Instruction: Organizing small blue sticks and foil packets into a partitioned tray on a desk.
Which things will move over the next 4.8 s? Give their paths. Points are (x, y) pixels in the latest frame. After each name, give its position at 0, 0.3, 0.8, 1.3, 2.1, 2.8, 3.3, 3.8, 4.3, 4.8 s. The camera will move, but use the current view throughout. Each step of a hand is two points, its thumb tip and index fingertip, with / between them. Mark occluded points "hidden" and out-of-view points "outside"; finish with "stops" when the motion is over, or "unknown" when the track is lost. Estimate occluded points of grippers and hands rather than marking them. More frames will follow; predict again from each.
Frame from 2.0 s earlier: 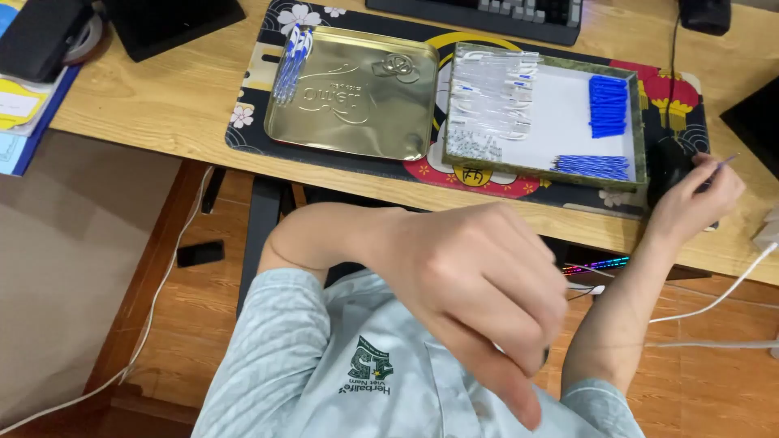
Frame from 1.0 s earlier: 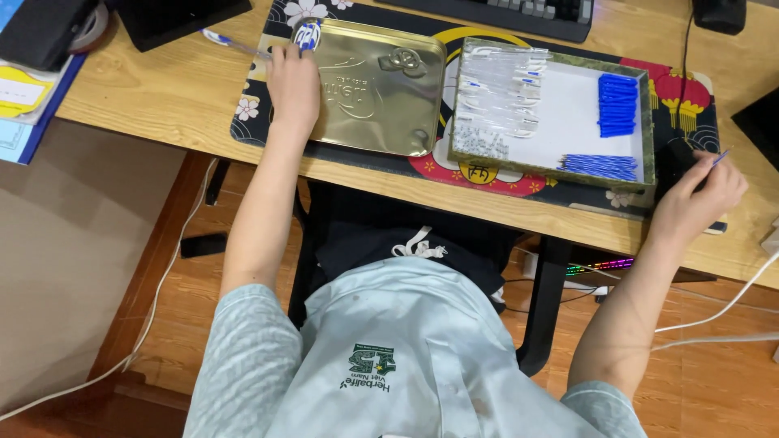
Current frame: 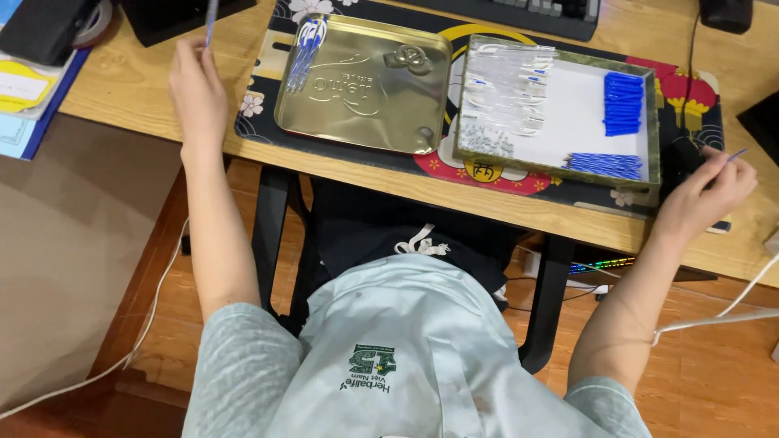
thin blue pen refill: (725, 164) (715, 169) (505, 181) (493, 197) (484, 209) (504, 196) (526, 194) (522, 195) (548, 195) (567, 201)
clear pen barrel with white clip: (211, 21) (299, 56) (447, 130) (451, 153) (424, 139) (444, 157) (446, 154) (495, 177) (515, 177) (534, 179)
blue pen plunger: hidden hidden hidden (472, 201) (451, 168) (462, 193) (456, 198) (464, 200) (472, 202) (480, 204)
left hand: (206, 52)/(208, 50) (301, 87)/(302, 71) (434, 156)/(439, 137) (460, 175)/(461, 153) (446, 163)/(442, 145) (457, 176)/(454, 157) (457, 178)/(457, 159) (480, 201)/(485, 174) (480, 205)/(492, 180) (482, 207)/(495, 183)
right hand: (727, 159)/(707, 151) (740, 165)/(702, 151) (508, 178)/(497, 162) (482, 190)/(469, 179) (468, 193)/(454, 182) (481, 184)/(473, 178) (530, 184)/(509, 166) (491, 178)/(491, 166) (512, 176)/(508, 169) (536, 177)/(531, 168)

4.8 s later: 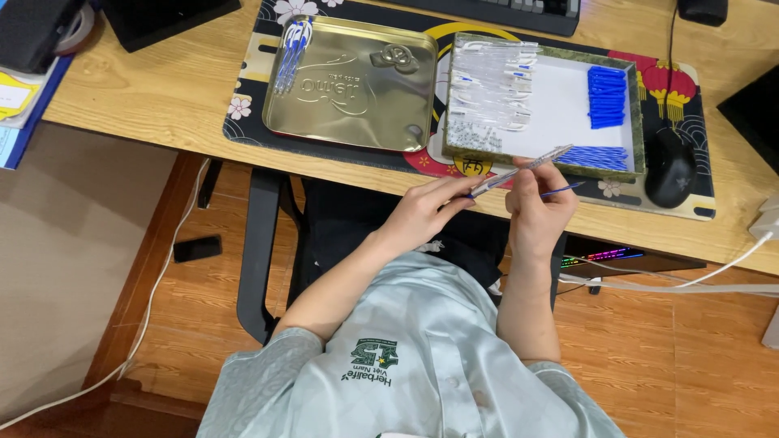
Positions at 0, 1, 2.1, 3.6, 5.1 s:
thin blue pen refill: (554, 191) (566, 193) (709, 77) (517, 99) (533, 128)
clear pen barrel with white clip: (521, 170) (545, 169) (648, 64) hidden hidden
thin blue pen refill: hidden hidden (488, 163) (466, 141) (480, 143)
blue pen plunger: (469, 197) (485, 208) (470, 186) (456, 167) (463, 168)
left hand: (471, 200)/(483, 175) (479, 214)/(499, 192) (467, 195)/(476, 178) (457, 179)/(460, 158) (461, 182)/(467, 159)
right hand: (523, 168)/(518, 159) (552, 171)/(538, 157) (675, 45)/(648, 50) (500, 108)/(502, 103) (519, 145)/(515, 152)

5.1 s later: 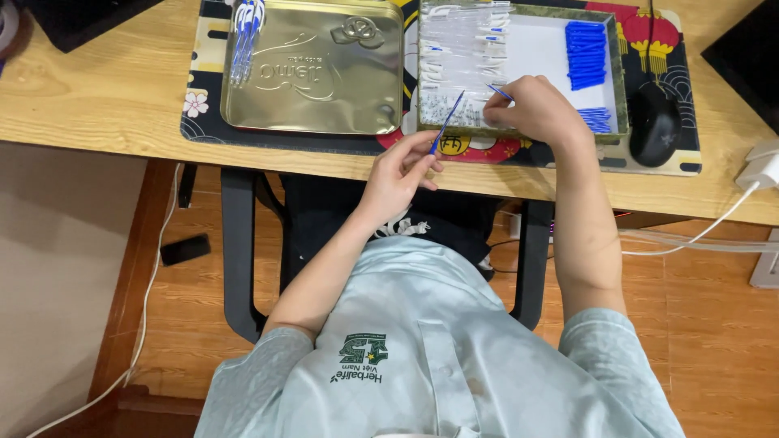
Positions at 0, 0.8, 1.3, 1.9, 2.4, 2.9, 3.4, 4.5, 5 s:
thin blue pen refill: (505, 95) (485, 108) (553, 60) (594, 106) (719, 91) (753, 114) (699, 110) hidden (439, 127)
thin blue pen refill: (449, 117) (439, 117) (557, 77) hidden hidden hidden hidden hidden hidden
blue pen plunger: (435, 146) (431, 146) (437, 151) (453, 149) hidden hidden hidden hidden hidden
black computer mouse: (654, 124) (654, 124) (654, 124) (654, 124) (654, 124) (654, 124) (654, 124) (654, 124) (648, 104)
left hand: (433, 161)/(438, 135) (431, 159)/(435, 134) (436, 163)/(444, 138) (453, 162)/(454, 141) (586, 41)/(590, 39) (594, 29)/(583, 26) (654, 73)/(640, 82) (427, 160)/(432, 150) (424, 157)/(428, 148)
right hand: (493, 115)/(490, 122) (443, 122)/(434, 115) (551, 69)/(555, 66) (583, 119)/(577, 116) (713, 94)/(697, 81) (748, 113)/(727, 102) (710, 93)/(676, 92) (578, 111)/(557, 120) (636, 106)/(666, 84)

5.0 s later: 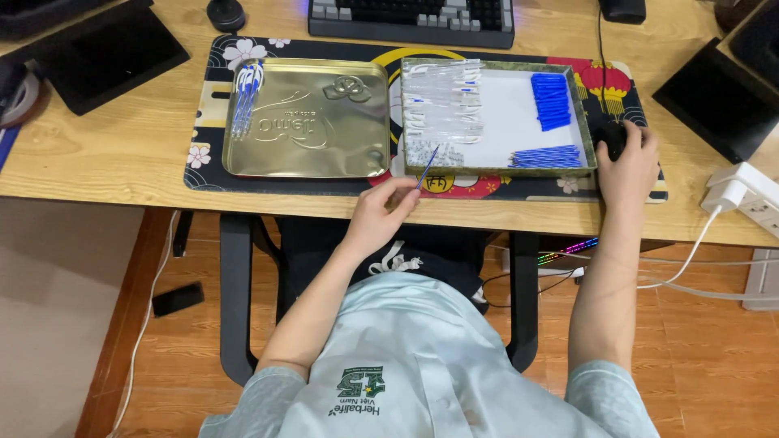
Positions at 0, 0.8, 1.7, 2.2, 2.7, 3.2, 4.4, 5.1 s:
thin blue pen refill: (427, 168) (430, 169) (408, 171) (394, 164) (278, 103) (266, 102) (330, 181) (408, 195)
clear pen barrel with white clip: hidden hidden hidden hidden hidden hidden (350, 147) (437, 199)
blue pen plunger: hidden hidden hidden hidden hidden hidden (351, 112) (454, 177)
black computer mouse: (613, 140) (617, 138) (617, 138) (615, 138) (614, 138) (613, 138) (617, 140) (614, 158)
left hand: (416, 195)/(419, 187) (417, 198)/(421, 190) (413, 195)/(412, 184) (389, 175)/(401, 171) (277, 109)/(262, 105) (255, 109)/(240, 105) (350, 162)/(371, 174) (424, 223)/(433, 192)
right hand: (603, 143)/(626, 123) (611, 144)/(628, 127) (611, 143)/(629, 123) (606, 147)/(629, 126) (609, 144)/(629, 121) (606, 146)/(628, 124) (612, 143)/(639, 126) (423, 229)/(412, 222)

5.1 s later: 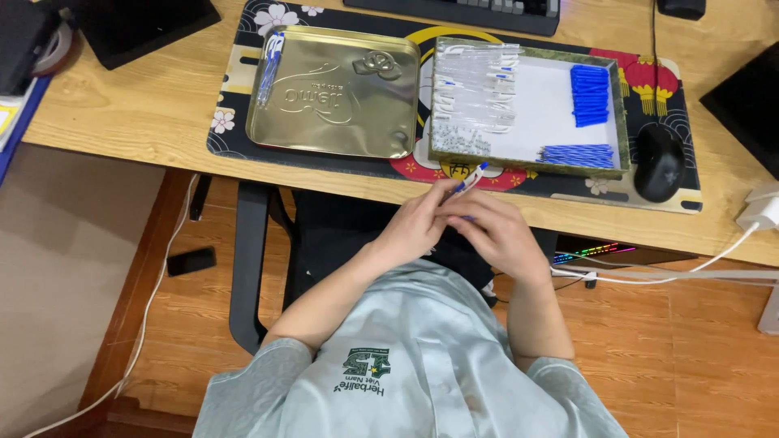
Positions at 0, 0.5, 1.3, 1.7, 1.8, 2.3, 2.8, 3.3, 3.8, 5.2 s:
thin blue pen refill: (434, 180) (487, 195) (489, 188) (465, 203) (466, 203) (474, 195) (493, 177) (488, 180) (523, 186) (590, 63)
clear pen barrel with white clip: (463, 187) (434, 167) (427, 167) (426, 170) (423, 161) (427, 176) (438, 183) (433, 193) (444, 192) (459, 190)
blue pen plunger: (483, 167) (435, 143) (428, 144) (419, 145) (410, 145) (419, 176) (451, 173) (458, 179) (479, 179) hidden
left hand: (446, 211)/(460, 180) (438, 197)/(450, 188) (425, 174)/(443, 169) (425, 170)/(428, 152) (426, 170)/(427, 152) (438, 183)/(432, 166) (446, 189)/(431, 178) (448, 193)/(434, 188) (455, 197)/(452, 180) (454, 198)/(460, 190)
right hand: (447, 217)/(436, 209) (508, 186)/(484, 197) (478, 181)/(464, 171) (450, 190)/(438, 181) (448, 188)/(436, 180) (450, 185)/(440, 179) (476, 179)/(459, 161) (455, 182)/(455, 172) (490, 174)/(490, 171) (593, 71)/(599, 66)

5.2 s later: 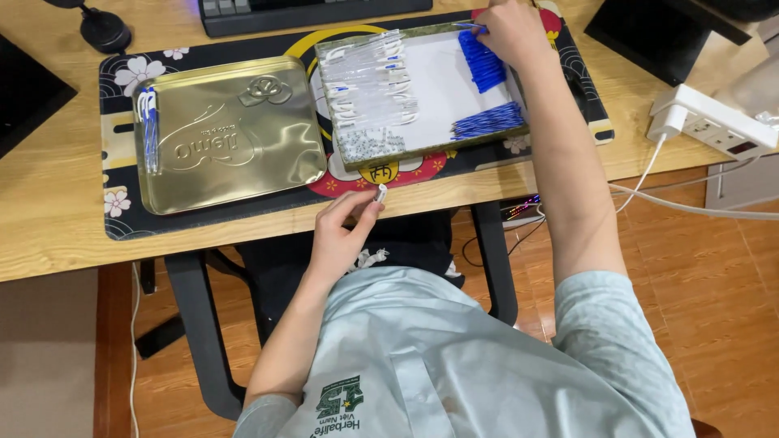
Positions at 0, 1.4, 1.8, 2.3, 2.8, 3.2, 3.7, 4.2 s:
thin blue pen refill: (472, 24) (405, 156) (400, 115) (381, 49) (377, 80) (376, 118) (400, 104) (393, 110)
clear pen barrel with white clip: (379, 196) (366, 163) (364, 109) (359, 48) hidden hidden hidden hidden
thin blue pen refill: hidden hidden (346, 169) (328, 152) (329, 147) stops
left hand: (376, 206)/(379, 195) (335, 183)/(334, 170) (341, 188)/(342, 174) (316, 183)/(318, 171) stops
right hand: (477, 31)/(482, 25) (367, 172)/(364, 158) (357, 122)/(351, 113) (374, 62)/(368, 45) (373, 91)/(370, 77) (339, 123)/(320, 119) (387, 121)/(392, 121) (388, 129)/(394, 129)

